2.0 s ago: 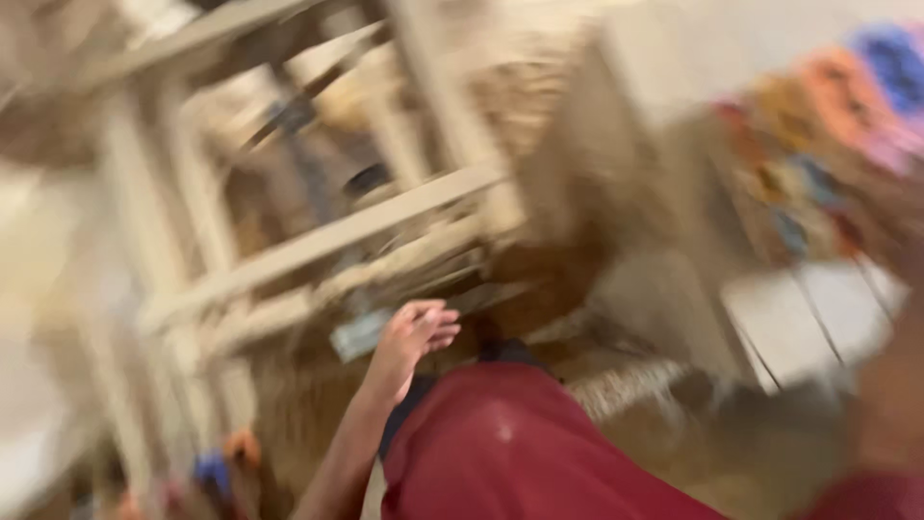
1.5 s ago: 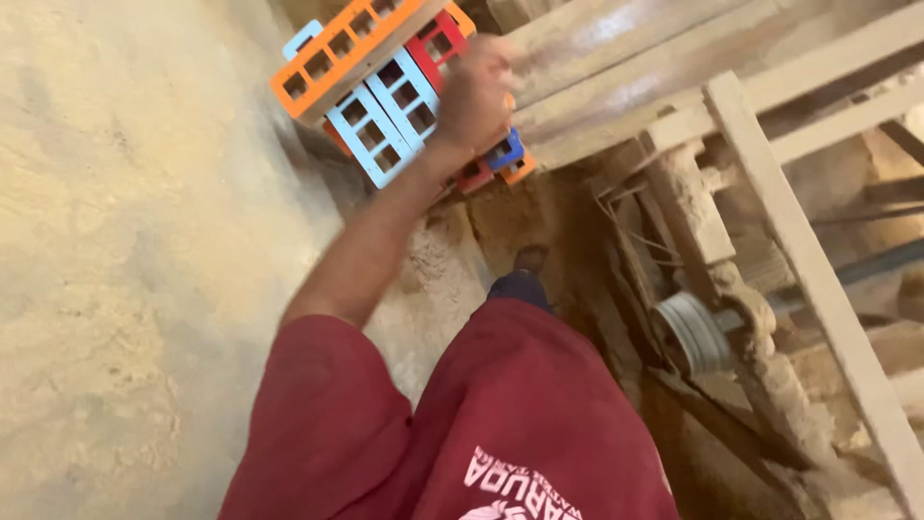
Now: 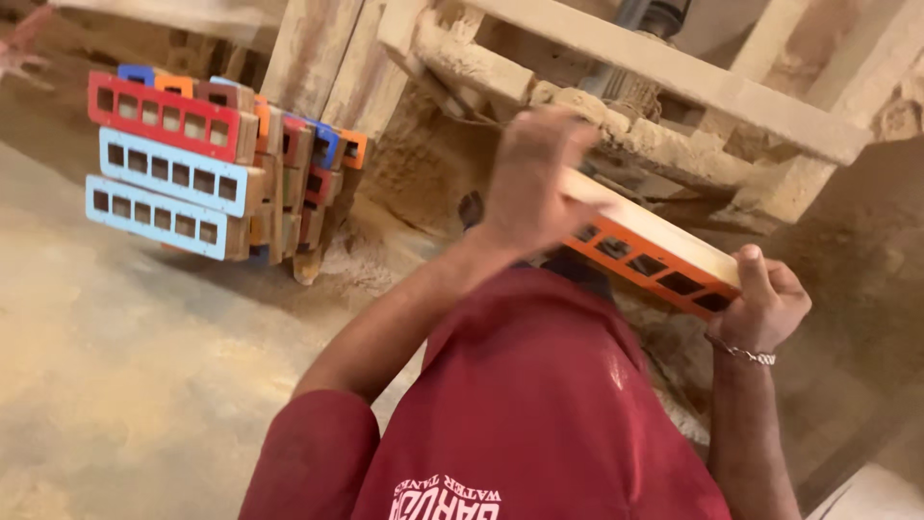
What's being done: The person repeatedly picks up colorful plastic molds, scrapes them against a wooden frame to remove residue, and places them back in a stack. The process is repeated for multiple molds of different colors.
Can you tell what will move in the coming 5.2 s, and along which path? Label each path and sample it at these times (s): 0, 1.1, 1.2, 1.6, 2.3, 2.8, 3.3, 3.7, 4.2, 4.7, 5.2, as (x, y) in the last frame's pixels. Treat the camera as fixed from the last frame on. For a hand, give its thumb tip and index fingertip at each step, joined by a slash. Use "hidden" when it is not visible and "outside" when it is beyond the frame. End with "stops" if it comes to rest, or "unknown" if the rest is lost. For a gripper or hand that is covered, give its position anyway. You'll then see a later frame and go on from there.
orange mold with square holes: (640, 254) (480, 176) (463, 167) (497, 153) (450, 169) (472, 127) (666, 216) (605, 215) (501, 175) (499, 165) (443, 166)
left hand: (611, 211)/(586, 140) (410, 117)/(403, 125) (380, 108)/(374, 117) (334, 106)/(397, 98) (360, 108)/(401, 128) (421, 145)/(439, 81) (574, 217)/(576, 176) (537, 206)/(542, 174) (445, 183)/(437, 147) (357, 95)/(422, 105) (346, 96)/(384, 126)
right hand: (751, 251)/(740, 261) (567, 171)/(565, 181) (543, 159)/(545, 171) (646, 158)/(628, 174) (477, 184)/(506, 151) (491, 167)/(511, 145) (750, 221)/(757, 219) (699, 209)/(699, 216) (572, 165)/(576, 170) (604, 191)/(619, 192) (466, 192)/(495, 163)

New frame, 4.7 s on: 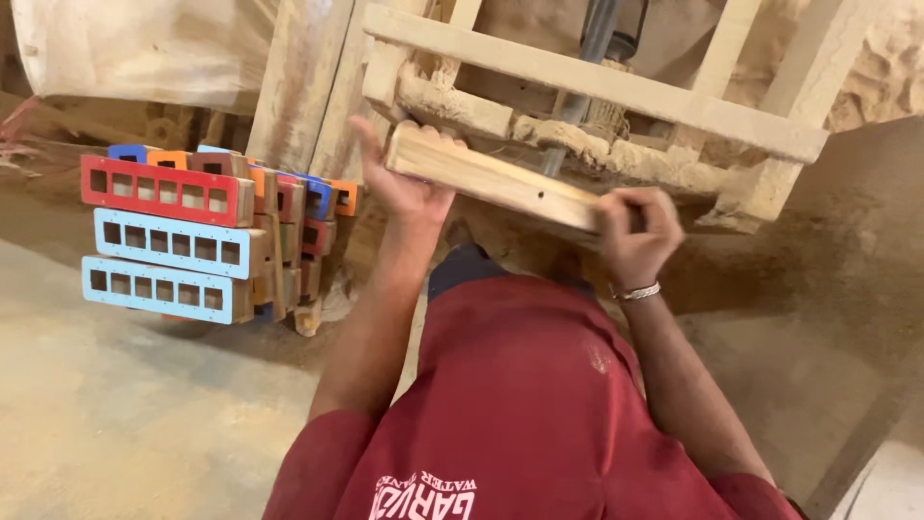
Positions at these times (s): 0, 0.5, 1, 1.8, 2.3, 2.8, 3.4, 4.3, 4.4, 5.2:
orange mold with square holes: (498, 181) (443, 184) (448, 173) outside outside hidden hidden hidden hidden hidden
red mold with square holes: (160, 189) (160, 189) (160, 189) (160, 189) (160, 189) (160, 189) (250, 300) (643, 413) (653, 417) (627, 325)
left hand: (361, 127)/(422, 132) (351, 129)/(388, 154) (356, 178)/(392, 135) outside (656, 372)/(664, 368) (468, 295)/(459, 275) (342, 306)/(297, 295) (545, 316)/(526, 296) (554, 307)/(562, 311) (551, 229)/(543, 229)
right hand: (600, 196)/(614, 196) (469, 209)/(494, 179) (466, 213)/(483, 182) outside outside outside (790, 329)/(813, 317) (733, 395)/(723, 367) (739, 400)/(727, 375) (729, 316)/(733, 332)

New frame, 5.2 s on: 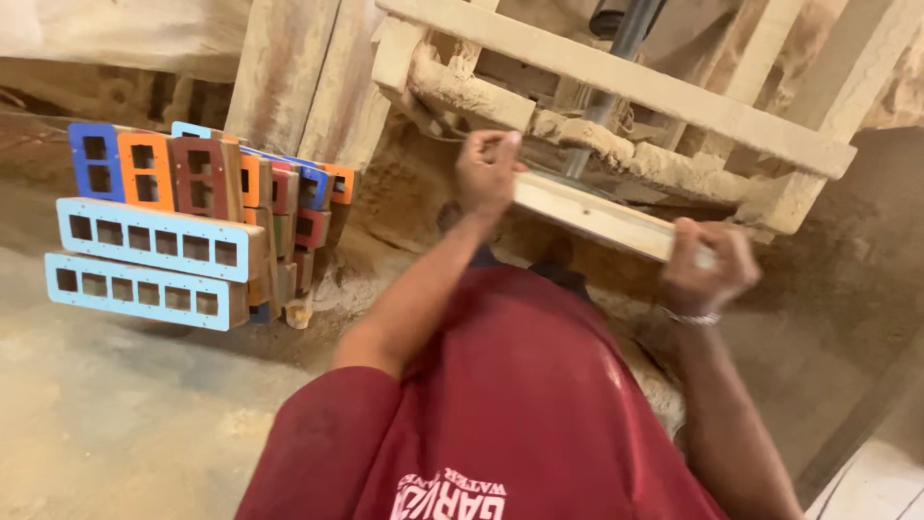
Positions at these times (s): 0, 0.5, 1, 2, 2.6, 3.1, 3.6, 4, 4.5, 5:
red mold with square holes: (595, 217) (502, 189) (570, 229) (563, 194) (795, 284) (653, 246) (532, 202) (631, 219) (547, 233) (495, 246)
left hand: (518, 136)/(509, 139) (395, 110)/(379, 116) (406, 149)/(476, 158) (464, 144)/(517, 159) (626, 253)/(632, 212) (569, 228)/(568, 198) (464, 201)/(458, 163) (414, 139)/(480, 104) (426, 165)/(462, 186) (389, 204)/(430, 208)
right hand: (693, 221)/(695, 239) (581, 181)/(586, 199) (618, 253)/(646, 241) (555, 205)/(572, 180) (914, 302)/(898, 276) (741, 236)/(724, 251) (605, 190)/(594, 200) (736, 226)/(712, 239) (528, 241)/(569, 230) (511, 238)/(518, 218)

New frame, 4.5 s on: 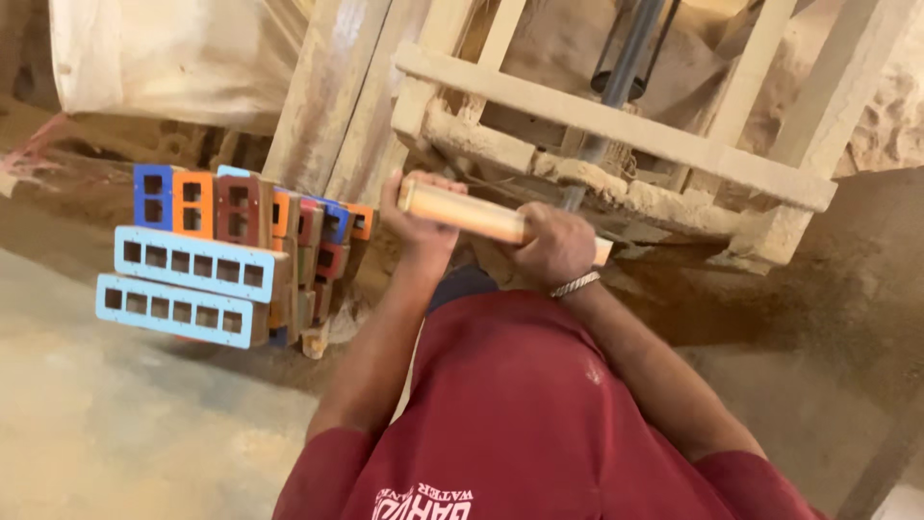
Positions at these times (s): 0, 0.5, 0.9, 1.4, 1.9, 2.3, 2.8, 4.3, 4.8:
red mold with square holes: (484, 218) (440, 229) (527, 185) outside outside hidden hidden hidden hidden
light blue mold with square holes: (195, 263) (195, 263) (195, 263) (195, 263) (195, 263) (195, 263) (217, 297) (542, 302) (487, 268)
left hand: (392, 170)/(420, 185) (356, 199)/(391, 202) (519, 206)/(525, 173) (778, 398)/(779, 384) (614, 301)/(608, 305) (573, 281)/(576, 276) (323, 292)/(271, 290) (479, 196)/(486, 200) (456, 198)/(452, 203)
right hand: (486, 235)/(523, 224) (470, 232)/(475, 214) (538, 257)/(592, 215) outside outside outside (628, 253)/(641, 226) (648, 286)/(661, 290) (582, 258)/(587, 267)

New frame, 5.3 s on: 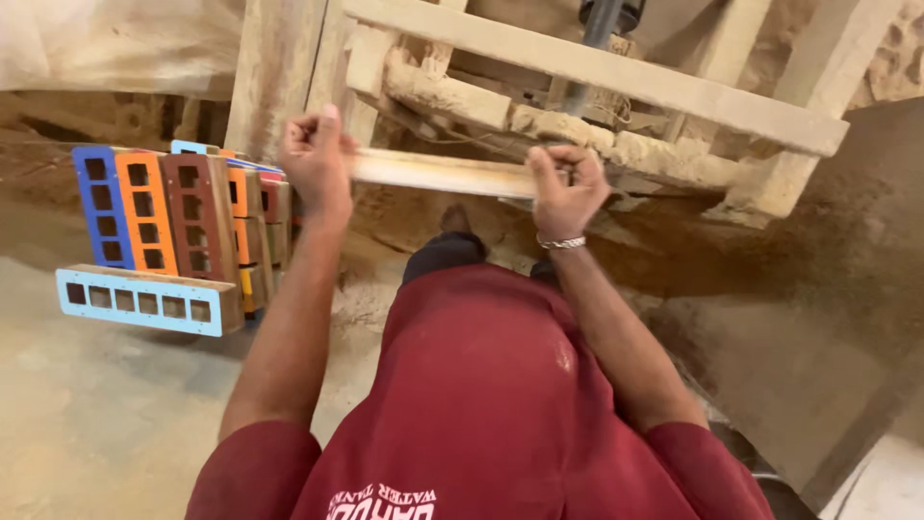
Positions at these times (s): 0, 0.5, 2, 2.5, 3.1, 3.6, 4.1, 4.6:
light blue mold with square holes: (442, 173) (476, 204) (666, 244) (574, 233) (501, 246) (513, 339) (464, 309) (429, 290)
left hand: (331, 110)/(328, 121) (365, 119)/(418, 136) (555, 226)/(550, 187) (487, 215)/(502, 192) (413, 233)/(401, 198) (307, 221)/(391, 234) (354, 220)/(393, 240) (335, 216)/(377, 226)
right hand: (544, 148)/(553, 149) (518, 246)/(566, 192) (811, 271)/(818, 257) (668, 232)/(672, 251) (563, 221)/(569, 235) (610, 294)/(616, 290) (485, 292)/(515, 276) (462, 265)/(480, 240)

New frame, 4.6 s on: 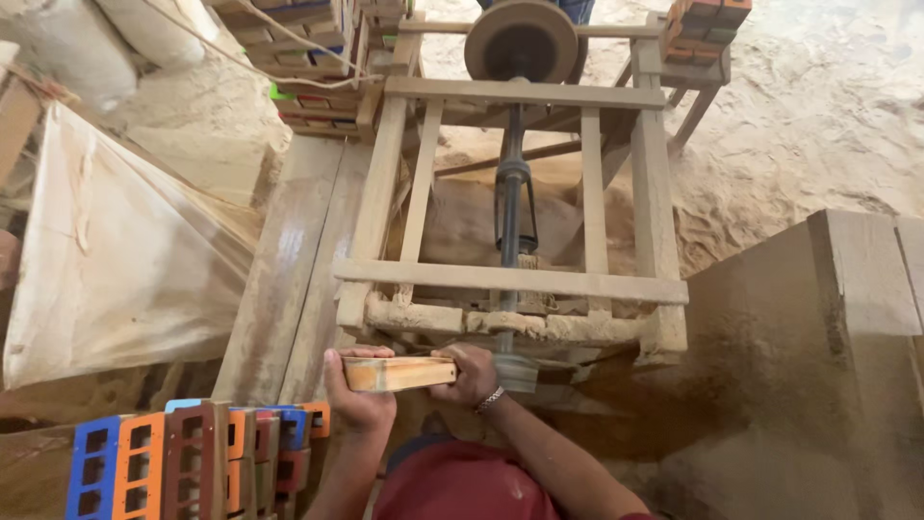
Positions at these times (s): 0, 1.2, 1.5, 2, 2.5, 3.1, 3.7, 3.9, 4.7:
light blue mold with square holes: (403, 374) outside hidden hidden hidden hidden hidden hidden hidden
light blue mold with square holes: outside outside outside outside outside (437, 376) (548, 336) (542, 320) (444, 324)
left hand: (325, 352)/(357, 353) (635, 376)/(637, 388) (576, 411)/(577, 417) (304, 420)/(226, 428) (372, 512)/(322, 513) (552, 402)/(490, 370) (471, 298)/(482, 300) (470, 279)/(474, 281) (383, 303)/(380, 309)
right hand: (426, 375)/(435, 351) outside outside (632, 330)/(647, 306) (603, 332)/(603, 315) (528, 346)/(534, 325) (631, 305)/(643, 325) (618, 298)/(626, 308) (505, 309)/(509, 321)

